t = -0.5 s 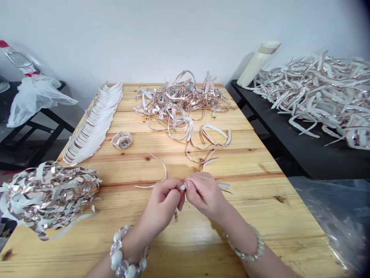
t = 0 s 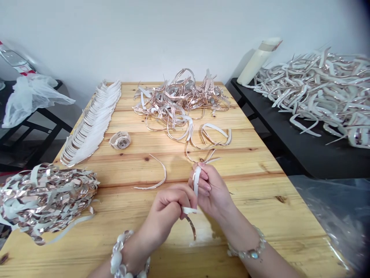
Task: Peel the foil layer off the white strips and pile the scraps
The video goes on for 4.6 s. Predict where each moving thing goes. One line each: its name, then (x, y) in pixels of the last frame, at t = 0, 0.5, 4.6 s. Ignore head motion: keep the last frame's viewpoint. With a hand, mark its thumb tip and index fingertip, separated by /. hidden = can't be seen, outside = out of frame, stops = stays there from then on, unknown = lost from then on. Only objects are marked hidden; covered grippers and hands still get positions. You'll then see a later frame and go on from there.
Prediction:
white strip with foil layer: (197, 179) (193, 177) (187, 165)
left hand: (185, 207)/(180, 221) (185, 184)/(186, 181) (176, 174)/(180, 185)
right hand: (197, 162)/(205, 180) (197, 160)/(206, 177) (248, 161)/(235, 165)

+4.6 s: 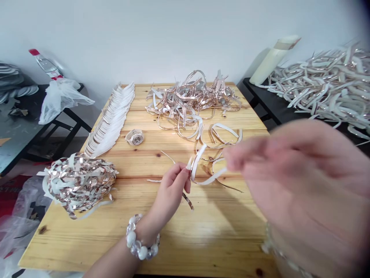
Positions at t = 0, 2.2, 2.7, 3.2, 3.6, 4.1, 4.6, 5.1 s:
white strip with foil layer: (197, 161) (180, 169) stops
white strip with foil layer: (213, 168) (221, 176) (215, 168) (216, 168) (216, 166) (217, 168) (216, 167) (209, 167)
left hand: (188, 167)/(191, 178) (55, 171)/(49, 157) (47, 174)/(56, 161) (53, 203)/(42, 187) (95, 204)/(111, 196) (92, 154)/(101, 155) (66, 151)/(73, 151) (123, 174)/(131, 170)
right hand: (255, 147)/(244, 150) (225, 154)/(230, 162) (213, 152)/(221, 172) (213, 157)/(220, 175) (210, 160)/(218, 177) (213, 160)/(224, 175) (212, 159)/(221, 174) (206, 169)/(216, 177)

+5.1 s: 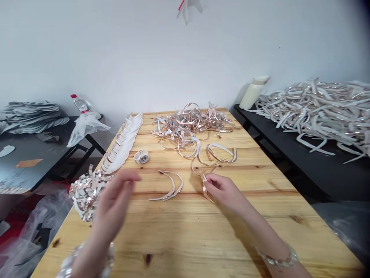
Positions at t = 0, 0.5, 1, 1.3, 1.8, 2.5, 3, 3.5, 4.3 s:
white strip with foil layer: (205, 182) (201, 182) (192, 178) (192, 180) (198, 182) (203, 182) (215, 180) (217, 182) (222, 188)
left hand: (134, 183)/(140, 181) (189, 192)/(191, 205) (181, 186)/(186, 199) (182, 191)/(187, 199) (194, 203)/(197, 200) (189, 191)/(188, 204) (191, 194)/(194, 211) (193, 208)/(193, 215) (193, 198)/(196, 215)
right hand: (202, 184)/(212, 192) (206, 173)/(203, 185) (203, 175)/(208, 192) (192, 187)/(194, 198) (196, 178)/(194, 188) (204, 173)/(200, 180) (193, 185)/(198, 209) (192, 189)/(196, 214) (193, 187)/(197, 209)

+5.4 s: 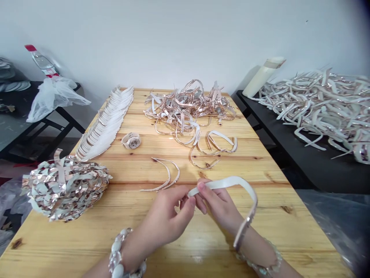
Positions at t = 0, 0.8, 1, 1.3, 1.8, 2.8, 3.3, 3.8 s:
white strip with foil layer: (237, 181) (228, 193) (207, 199) (204, 201) (204, 206) (201, 195) (204, 188) (216, 186)
left hand: (194, 198)/(200, 214) (198, 199)/(199, 222) (197, 200)/(199, 228) (199, 200)/(195, 229) (192, 193)/(188, 221) (204, 225)/(224, 235) (192, 203)/(202, 225) (205, 227)/(214, 245)
right hand: (197, 180)/(200, 204) (197, 199)/(202, 216) (197, 203)/(203, 218) (199, 201)/(204, 218) (189, 203)/(199, 215) (199, 176)/(207, 191) (205, 181)/(197, 198) (220, 157)/(215, 174)

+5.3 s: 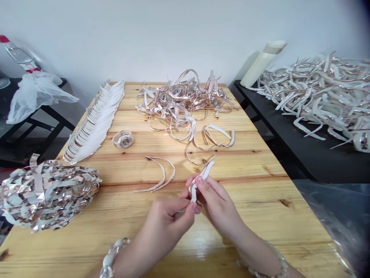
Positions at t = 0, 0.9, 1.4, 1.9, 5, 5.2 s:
white strip with foil layer: (198, 182) (213, 204) (214, 209) (220, 208) (200, 178) (197, 181)
left hand: (196, 204)/(199, 223) (226, 269)/(213, 272) outside unknown
right hand: (195, 176)/(187, 187) (201, 164)/(200, 177) (205, 162)/(202, 175) (219, 154)/(214, 167) (189, 185)/(192, 182) (187, 190)/(191, 188)

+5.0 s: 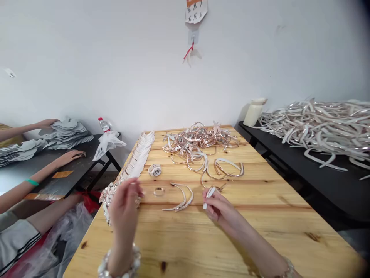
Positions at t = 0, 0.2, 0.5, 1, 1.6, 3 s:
white strip with foil layer: (210, 194) (208, 196) (207, 194) (188, 203) (189, 211) hidden
ball of foil scraps: (112, 199) (112, 199) (123, 203) stops
thin curved white strip: (184, 200) (184, 200) (184, 200) (184, 200) (184, 200) (166, 186)
left hand: (134, 185)/(136, 181) (107, 185)/(105, 181) (116, 196)/(106, 186) (92, 217)/(91, 208) (150, 215)/(154, 214) (165, 192)/(166, 189)
right hand: (202, 197)/(206, 199) (201, 201)/(205, 202) (197, 207)/(199, 206) (208, 203)/(200, 205) (201, 214)/(194, 215) (216, 190)/(213, 183)

